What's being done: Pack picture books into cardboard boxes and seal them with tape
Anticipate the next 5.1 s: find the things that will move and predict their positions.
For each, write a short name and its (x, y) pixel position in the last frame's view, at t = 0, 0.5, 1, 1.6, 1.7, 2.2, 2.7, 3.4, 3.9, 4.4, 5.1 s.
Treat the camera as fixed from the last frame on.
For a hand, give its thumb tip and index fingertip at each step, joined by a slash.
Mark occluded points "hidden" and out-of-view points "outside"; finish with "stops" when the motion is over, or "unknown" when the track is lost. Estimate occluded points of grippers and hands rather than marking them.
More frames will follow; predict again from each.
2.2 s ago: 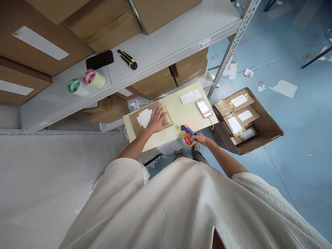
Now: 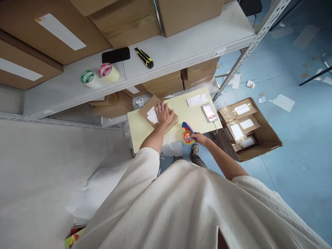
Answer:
small flat cardboard box: (157, 114) (159, 116) (159, 116) (159, 115) (159, 115) (159, 115) (157, 121) (157, 122) (158, 122) (158, 123) (156, 121)
orange and blue tape dispenser: (188, 134) (192, 135) (186, 136) (186, 129) (186, 130) (189, 133) (194, 115) (201, 46) (197, 38) stops
left hand: (173, 110)/(168, 102) (176, 120)/(171, 108) (175, 121)/(171, 110) (175, 121)/(172, 110) (175, 121)/(172, 110) (173, 119)/(172, 110) (172, 119)/(169, 110) (165, 122)/(167, 115) (166, 122)/(167, 114) (153, 116)/(153, 109) (141, 114)/(137, 109)
right hand: (187, 135)/(189, 135) (192, 138)/(193, 137) (188, 139)/(188, 136) (189, 132)/(188, 129) (189, 132)/(188, 129) (193, 136)/(191, 132) (194, 115)/(197, 116) (205, 53)/(206, 44) (201, 45)/(199, 31) (171, 120)/(172, 115) (165, 108)/(170, 106)

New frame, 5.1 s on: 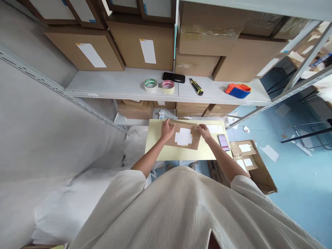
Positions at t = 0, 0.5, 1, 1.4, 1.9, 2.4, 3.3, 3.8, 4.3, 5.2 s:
white adhesive label: (215, 129) (215, 129) (215, 129) (215, 129) (213, 128) (211, 129) (213, 127) (210, 127) (211, 127) (208, 129)
left hand: (174, 125)/(170, 120) (174, 137)/(175, 128) (181, 140)/(178, 130) (192, 133)/(191, 128) (213, 134)/(214, 130) (213, 137)/(214, 134) (214, 125)/(211, 123) (207, 126)/(207, 123) (207, 125)/(207, 122) (206, 129)/(205, 127)
right hand: (196, 126)/(198, 126) (199, 137)/(201, 129) (196, 137)/(195, 129) (214, 133)/(212, 130) (210, 133)/(208, 128) (211, 132)/(208, 130) (216, 123)/(213, 123) (213, 128)/(216, 124) (219, 128)/(220, 124) (212, 130)/(208, 125)

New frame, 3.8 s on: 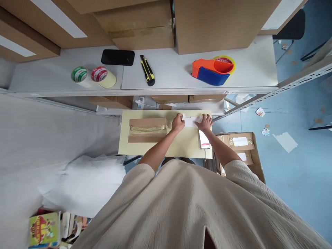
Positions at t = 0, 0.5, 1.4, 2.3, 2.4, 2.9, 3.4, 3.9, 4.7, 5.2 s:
small flat cardboard box: (147, 130) (147, 130) (147, 130) (147, 130) (147, 130) (147, 130) (147, 130) (151, 134) stops
white adhesive label: (190, 121) (191, 121) (187, 124) (186, 125) (186, 125) (185, 125) (179, 123) (150, 123) (111, 138) (106, 146)
left hand: (183, 122)/(183, 117) (182, 121)/(183, 116) (179, 125)/(181, 122) (179, 128)/(182, 126) (179, 129)/(181, 127) (178, 130)/(180, 128) (173, 128)/(172, 117) (141, 130)/(138, 121) (112, 142)/(116, 141) (107, 144)/(114, 142)
right hand: (195, 121)/(202, 115) (203, 122)/(206, 115) (193, 124)/(190, 117) (192, 120)/(193, 121) (192, 120)/(193, 121) (193, 120)/(194, 121) (191, 120)/(191, 123) (154, 124)/(160, 123) (109, 146)/(115, 139) (101, 149)/(113, 143)

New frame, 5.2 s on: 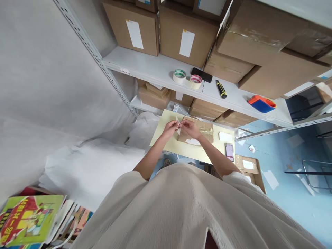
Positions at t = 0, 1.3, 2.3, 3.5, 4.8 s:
small flat cardboard box: (197, 132) (197, 132) (197, 132) (196, 131) (247, 148)
white adhesive label: (178, 125) (177, 116) (201, 123) (197, 128) (251, 149)
left hand: (181, 123)/(179, 126) (155, 120)/(155, 119) (190, 126)/(188, 122) (194, 138)/(196, 127) (228, 147)/(230, 136)
right hand: (179, 125)/(180, 126) (185, 114)/(184, 114) (208, 124)/(209, 122) (196, 137)/(196, 127) (256, 162)/(254, 159)

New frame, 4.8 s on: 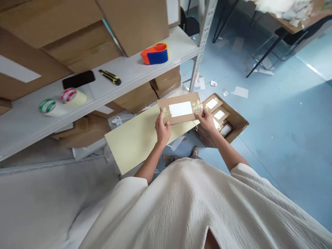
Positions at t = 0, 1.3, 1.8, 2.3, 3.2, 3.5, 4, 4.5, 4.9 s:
small flat cardboard box: (180, 109) (238, 122) (234, 122) (233, 122) (236, 125) (236, 125) (236, 125) (236, 125) hidden
white adhesive label: (181, 109) (238, 123) (234, 122) (232, 123) (233, 125) (233, 125) (233, 125) hidden hidden
left hand: (168, 122)/(161, 111) (232, 132)/(231, 131) unknown
right hand: (195, 113)/(197, 108) (250, 118)/(250, 114) (243, 117)/(244, 114) (234, 125)/(234, 122) (205, 113)/(203, 111) (201, 117)/(198, 115) (194, 125)/(191, 123) (171, 138)/(167, 138) (147, 173)/(144, 174)

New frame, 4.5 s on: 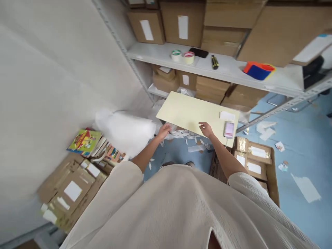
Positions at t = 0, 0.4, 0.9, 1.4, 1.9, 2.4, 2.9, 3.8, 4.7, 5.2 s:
small peach picture book: (115, 155) (115, 155) (115, 155) (115, 155) (115, 155) (115, 155) (111, 153) (111, 158) (147, 123) (177, 111)
left hand: (172, 128)/(171, 126) (145, 141)/(144, 138) (126, 169)/(125, 169) (121, 180)/(120, 179) (115, 169)/(114, 168) (103, 160)/(103, 159) (110, 158)/(109, 159) (113, 163)/(108, 165) (144, 128)/(143, 126) unknown
right hand: (200, 126)/(198, 124) (167, 125)/(165, 124) (138, 142)/(136, 142) (133, 149)/(131, 150) (133, 141)/(131, 142) (120, 138)/(119, 138) (116, 146)/(115, 148) (118, 155)/(117, 155) (153, 125)/(152, 123) (181, 115)/(181, 113)

